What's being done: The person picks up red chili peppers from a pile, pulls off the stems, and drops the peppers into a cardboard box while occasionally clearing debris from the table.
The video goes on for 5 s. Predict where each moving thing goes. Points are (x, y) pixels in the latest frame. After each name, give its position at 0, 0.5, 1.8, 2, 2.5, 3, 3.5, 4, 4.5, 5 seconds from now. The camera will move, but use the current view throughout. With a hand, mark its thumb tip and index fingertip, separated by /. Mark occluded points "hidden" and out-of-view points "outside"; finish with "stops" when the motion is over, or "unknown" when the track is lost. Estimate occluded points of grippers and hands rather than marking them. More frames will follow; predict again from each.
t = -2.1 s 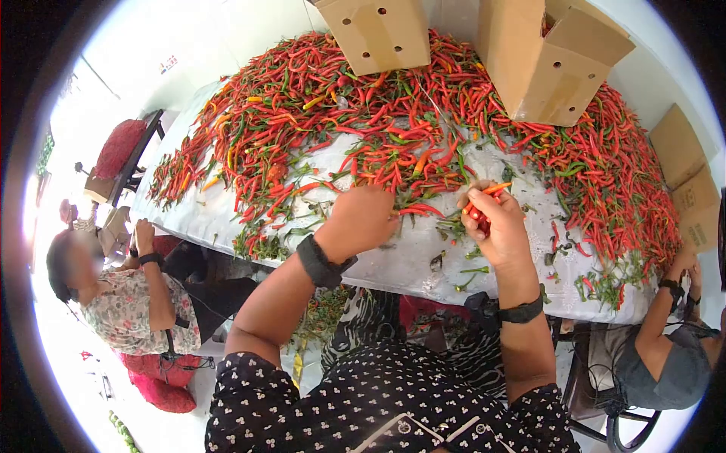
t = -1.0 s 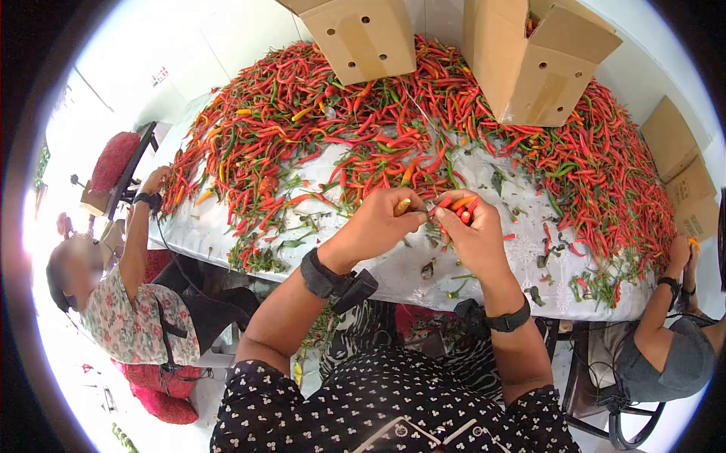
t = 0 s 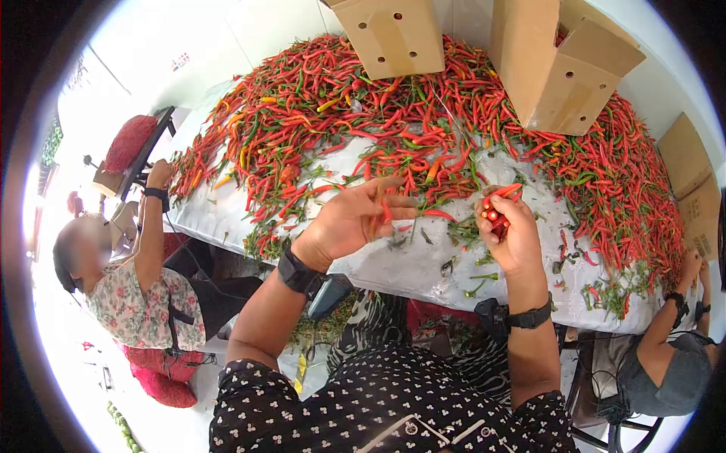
bunch of red chili peppers: (497, 208) (495, 209) (503, 214) (496, 213) (485, 211) (496, 213) (516, 209) (516, 210) (519, 205) (511, 206)
yellowish-red chili pepper: (378, 215) (342, 46) hidden hidden hidden hidden hidden hidden hidden hidden
red chili pepper with green base: hidden hidden hidden hidden hidden hidden hidden hidden (477, 179) (492, 191)
left hand: (382, 192)/(403, 180) (349, 55)/(371, 32) (417, 209)/(419, 195) (420, 200)/(420, 187) (449, 221)/(453, 211) (445, 193)/(445, 188) (439, 211)/(429, 202) (447, 208)/(445, 190) (456, 195)/(461, 199) (463, 208)/(455, 215)
right hand: (496, 195)/(490, 197) (495, 197)/(490, 198) (500, 190)/(497, 199) (490, 195)/(484, 198) (464, 212)/(464, 208) (472, 207)/(477, 210) (520, 188)/(513, 190) (518, 185)/(513, 192) (514, 191)/(508, 187) (487, 203)/(486, 201)

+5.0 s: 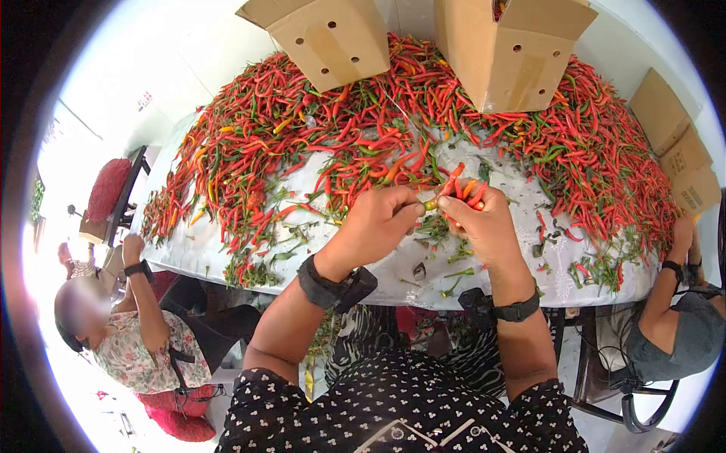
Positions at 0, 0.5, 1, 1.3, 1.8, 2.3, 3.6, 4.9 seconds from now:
bunch of red chili peppers: (468, 199) (475, 194) (463, 201) (474, 194) (465, 200) (455, 203) (474, 204) (460, 212)
slender red chili pepper: (403, 232) (403, 232) (403, 232) (403, 232) (404, 215) (428, 211) hidden hidden
left hand: (419, 209)/(413, 217) (438, 210)/(437, 184) outside (353, 114)/(345, 103) (393, 232)/(383, 222) (411, 224)/(412, 226) (380, 218)/(371, 209) (393, 213)/(395, 210)
right hand: (442, 200)/(442, 198) (452, 191)/(452, 194) (444, 198)/(442, 198) (459, 186)/(458, 191) (451, 192)/(448, 195) (439, 201)/(437, 201) (480, 175)/(469, 186) (451, 198)/(441, 192)

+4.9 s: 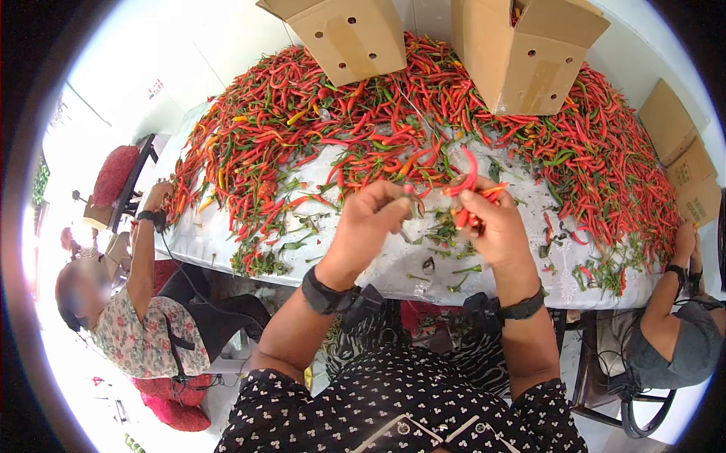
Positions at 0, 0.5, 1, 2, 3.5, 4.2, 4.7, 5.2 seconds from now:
bunch of red chili peppers: (473, 207) (463, 217) (622, 57) hidden hidden hidden hidden hidden
curved red chili pepper: (470, 173) (451, 189) (620, 17) hidden hidden hidden hidden hidden
orange-red chili pepper: hidden hidden hidden hidden (459, 174) (437, 172) (423, 170) (437, 189)
left hand: (408, 206)/(409, 203) (428, 216)/(428, 213) (382, 230)/(380, 240) (405, 179)/(395, 167) (436, 190)/(435, 190) (430, 177)/(432, 169) (443, 185)/(445, 191) (445, 193)/(440, 185)
right hand: (465, 194)/(455, 188) (450, 208)/(438, 199) (610, 29)/(597, 29) (458, 157)/(449, 162) (457, 193)/(453, 190) (474, 180)/(466, 181) (451, 199)/(448, 187) (450, 202)/(448, 196)

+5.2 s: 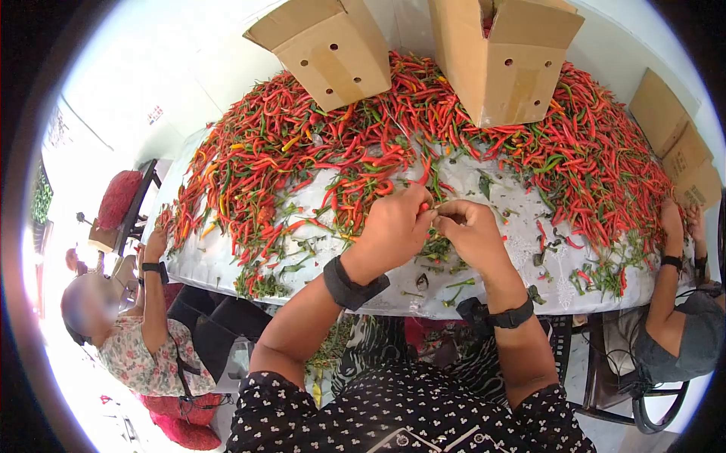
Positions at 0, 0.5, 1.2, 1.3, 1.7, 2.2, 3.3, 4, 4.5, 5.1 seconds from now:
orange-red chili pepper: (423, 207) hidden hidden hidden (417, 189) (402, 192) (410, 183) (416, 191) stops
long red chili pepper: (424, 172) (424, 172) (428, 181) (434, 187) (456, 187) (476, 199) (460, 220) (475, 194) (475, 203) (474, 214)
left hand: (431, 210)/(425, 203) (424, 190)/(417, 183) (420, 195)/(411, 190) (422, 198)/(412, 191) (442, 207)/(437, 209) (404, 205)/(406, 193) (439, 193)/(448, 196) (446, 205)/(443, 211) (446, 209)/(446, 211) (440, 211)/(442, 209)
right hand: (437, 219)/(436, 213) (478, 190)/(468, 187) (466, 195)/(461, 194) (466, 194)/(462, 195) (467, 193)/(462, 194) (490, 180)/(485, 192) (461, 192)/(453, 194) (460, 190)/(459, 188) stops

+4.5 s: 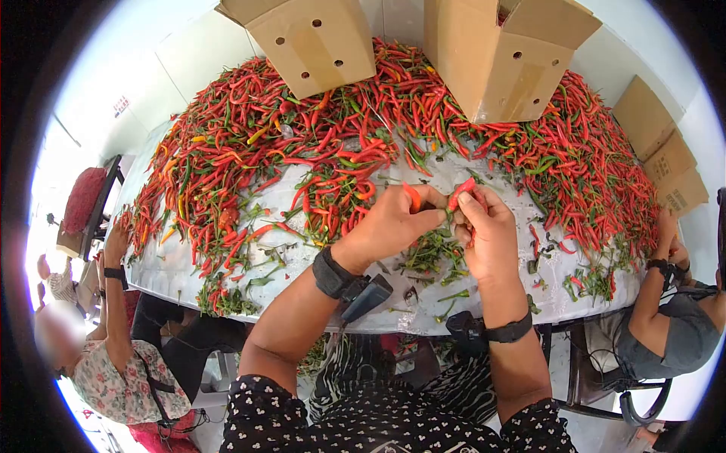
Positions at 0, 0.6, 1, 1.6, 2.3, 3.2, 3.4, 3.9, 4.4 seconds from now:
orange-red chili pepper: (413, 197) (412, 196) (407, 194) (406, 194) (409, 213) (402, 187) (391, 183) (388, 177) (401, 185)
long red chili pepper: (478, 210) (477, 222) (476, 230) (475, 221) (469, 225) (462, 235) (469, 220) (482, 214) (621, 301)
short red chili pepper: (462, 193) (457, 195) (466, 191) (460, 191) (460, 203) (443, 205) (422, 193) (407, 200) (414, 190)
left hand: (443, 215)/(441, 217) (436, 218)/(438, 215) (439, 214)/(443, 216) (440, 206)/(443, 211) (405, 168)/(433, 188) (437, 194)/(439, 205) (415, 174)/(424, 182) (414, 177)/(422, 183) (429, 203)/(426, 209)
right hand: (465, 193)/(460, 191) (461, 198)/(457, 194) (471, 192)/(469, 193) (465, 195)/(461, 188) (474, 188)/(458, 189) (458, 198)/(443, 191) (479, 187)/(454, 186) (481, 194)/(471, 181) (625, 275)/(624, 263)

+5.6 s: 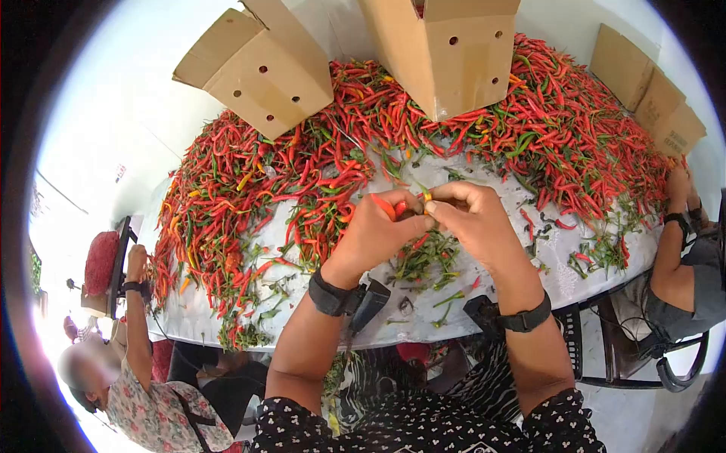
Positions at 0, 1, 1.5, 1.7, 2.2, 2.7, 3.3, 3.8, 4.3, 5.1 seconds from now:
orange-red chili pepper: (385, 206) (382, 204) (391, 228) (390, 217) (398, 229) (380, 207) (383, 209) (384, 215) (410, 230) (382, 201)
yellow-orange chili pepper: (428, 198) (447, 254) (441, 226) (455, 233) (466, 222) (454, 213) (455, 208) (460, 215) (465, 222) (451, 223)
small thin red chili pepper: hidden (409, 238) (409, 238) (411, 234) (415, 223) (421, 212) (431, 203) (434, 218) hidden hidden
left hand: (427, 220)/(419, 221) (396, 215)/(389, 207) (391, 244)/(384, 233) (400, 232)/(392, 223) (398, 247)/(389, 235) (405, 222)/(402, 225) (414, 220)/(413, 218) (423, 229)/(422, 228) (411, 242)/(412, 231) (421, 214)/(420, 215)
right hand: (431, 205)/(428, 203) (443, 228)/(439, 237) (437, 227)/(438, 232) (440, 217)/(441, 222) (446, 214)/(447, 214) (424, 217)/(426, 213) (431, 211)/(430, 210) (444, 199)/(438, 211) (462, 189)/(459, 201) (432, 210)/(429, 212)

